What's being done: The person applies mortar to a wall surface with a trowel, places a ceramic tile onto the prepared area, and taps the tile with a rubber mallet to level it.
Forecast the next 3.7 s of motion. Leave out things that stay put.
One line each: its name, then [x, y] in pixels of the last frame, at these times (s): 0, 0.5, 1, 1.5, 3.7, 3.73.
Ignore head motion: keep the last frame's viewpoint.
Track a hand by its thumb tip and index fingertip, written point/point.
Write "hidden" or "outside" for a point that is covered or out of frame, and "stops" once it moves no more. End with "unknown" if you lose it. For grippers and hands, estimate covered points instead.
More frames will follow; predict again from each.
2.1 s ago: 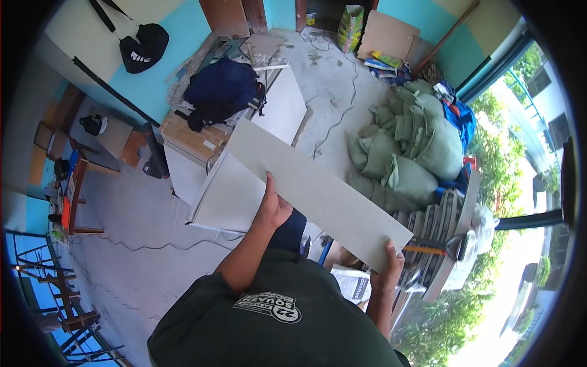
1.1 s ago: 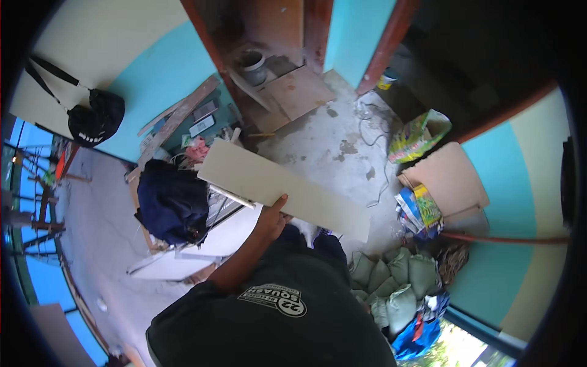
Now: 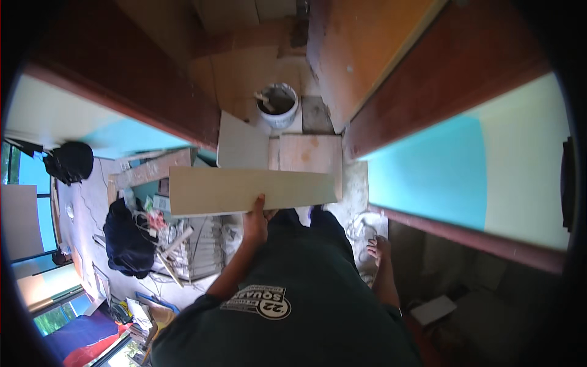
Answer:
narrow cream tile strip: [252, 189] [245, 90] [241, 34] outside [216, 121] [216, 122]
left hand: [261, 194]/[262, 189] [267, 91]/[264, 92] [254, 38]/[252, 39] [247, 6]/[241, 8] [223, 115]/[223, 118] [223, 116]/[224, 119]
right hand: [377, 235]/[373, 236] [351, 100]/[347, 106] [313, 40]/[310, 44] [285, 24]/[286, 29] [203, 118]/[205, 120] [203, 118]/[206, 120]

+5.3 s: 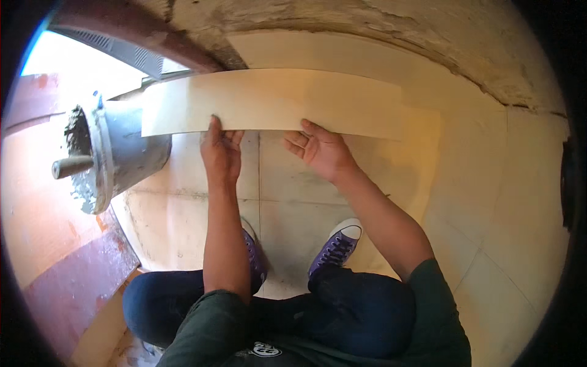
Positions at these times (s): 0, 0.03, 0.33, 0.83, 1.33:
narrow cream tile strip: [273, 101] [274, 101] [293, 99] [326, 100] [334, 99]
left hand: [214, 116]/[224, 107] [213, 117]/[222, 108] [224, 118]/[230, 108] [283, 116]/[296, 112] [305, 117]/[316, 112]
right hand: [312, 119]/[308, 116] [309, 120]/[304, 116] [321, 126]/[315, 118] [384, 129]/[376, 120] [400, 129]/[393, 119]

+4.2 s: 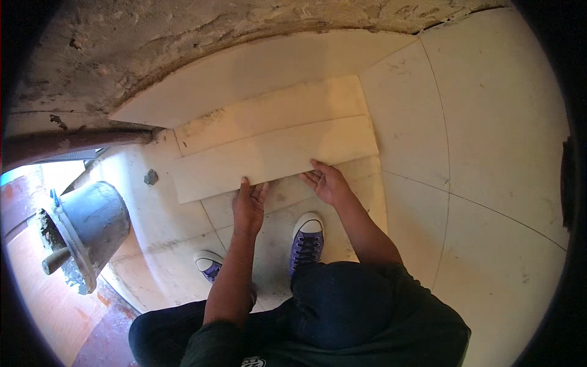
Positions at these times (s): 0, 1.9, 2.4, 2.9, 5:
narrow cream tile strip: [277, 154] [246, 148] stops
wide cream tile with mortar-coated back: [261, 69] [261, 69] [236, 76] [245, 88] [232, 168]
left hand: [244, 175]/[254, 172] [122, 116]/[128, 114] [123, 102]/[134, 110] [126, 129]/[136, 131] [201, 214]/[215, 206]
right hand: [315, 161]/[311, 158] [357, 27]/[348, 39] [352, 22]/[350, 43] [364, 48]/[343, 58] [245, 177]/[246, 181]

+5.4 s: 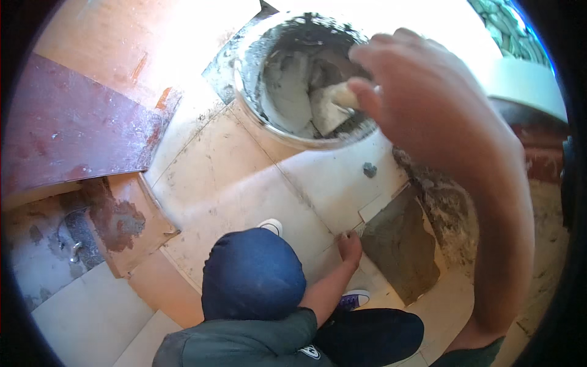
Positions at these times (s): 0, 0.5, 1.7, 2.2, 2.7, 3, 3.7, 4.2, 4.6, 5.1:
wooden-handled trowel: [334, 103] [324, 54] [328, 78] [318, 94] [302, 102] [304, 89] [436, 209] [421, 279] [428, 301] [414, 307]
left hand: [351, 231]/[350, 233] [366, 238]/[358, 240] [363, 238]/[354, 238] [366, 239]/[355, 239] [367, 240]/[357, 241] [365, 238]/[354, 238] [343, 226]/[342, 229] [339, 218]/[342, 221] [340, 216]/[339, 218] [338, 215]/[335, 214]
right hand: [370, 78]/[372, 60] [354, 46]/[363, 43] [366, 81]/[369, 87] [342, 111]/[361, 113] [321, 108]/[338, 125] [331, 95]/[347, 119] [445, 257]/[442, 247] [416, 303]/[424, 298] [413, 322]/[418, 320] [403, 317]/[401, 321]

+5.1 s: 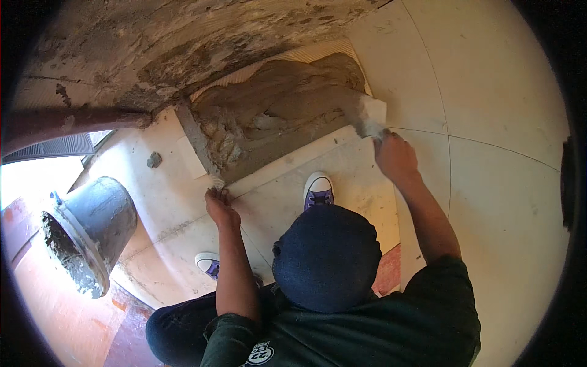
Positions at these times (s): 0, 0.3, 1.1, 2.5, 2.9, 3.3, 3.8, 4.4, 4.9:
wooden-handled trowel: [367, 117] [339, 137] [372, 126] [367, 122] [316, 160] [269, 180] [263, 183] [271, 179] [358, 132]
right hand: [373, 141]/[382, 141] [355, 159]/[362, 161] [383, 146]/[392, 150] [378, 147]/[388, 146] [350, 162]/[345, 180] [293, 179]/[303, 192] [290, 181]/[300, 194] [297, 189]/[309, 182] [376, 160]/[385, 156]

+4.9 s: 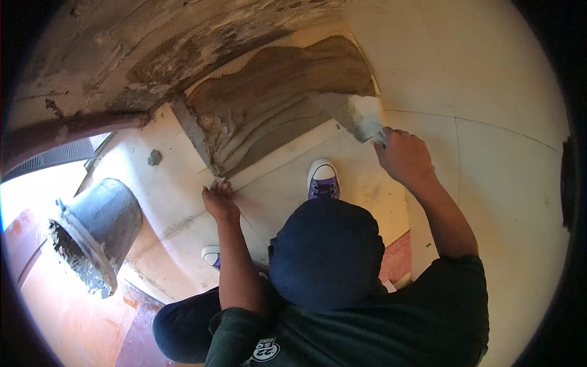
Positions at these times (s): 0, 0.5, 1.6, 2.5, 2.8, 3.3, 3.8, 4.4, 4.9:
wooden-handled trowel: [360, 117] [381, 120] [356, 149] [55, 258] [81, 256] [87, 260] [65, 259] [311, 96] [325, 113]
left hand: [203, 187]/[216, 179] [217, 184]/[219, 178] [228, 177]/[227, 178] [231, 162]/[238, 156] [236, 159]/[244, 152] [240, 158]/[247, 153] [245, 161]/[248, 156] [217, 180]/[230, 167] [214, 182]/[229, 170]
right hand: [380, 145]/[390, 140] [394, 138]/[393, 148] [380, 171]/[375, 178] [47, 249]/[45, 243] [83, 252]/[82, 245] [75, 255]/[74, 241] [60, 256]/[63, 235] [352, 115]/[356, 102] [352, 137]/[366, 129]

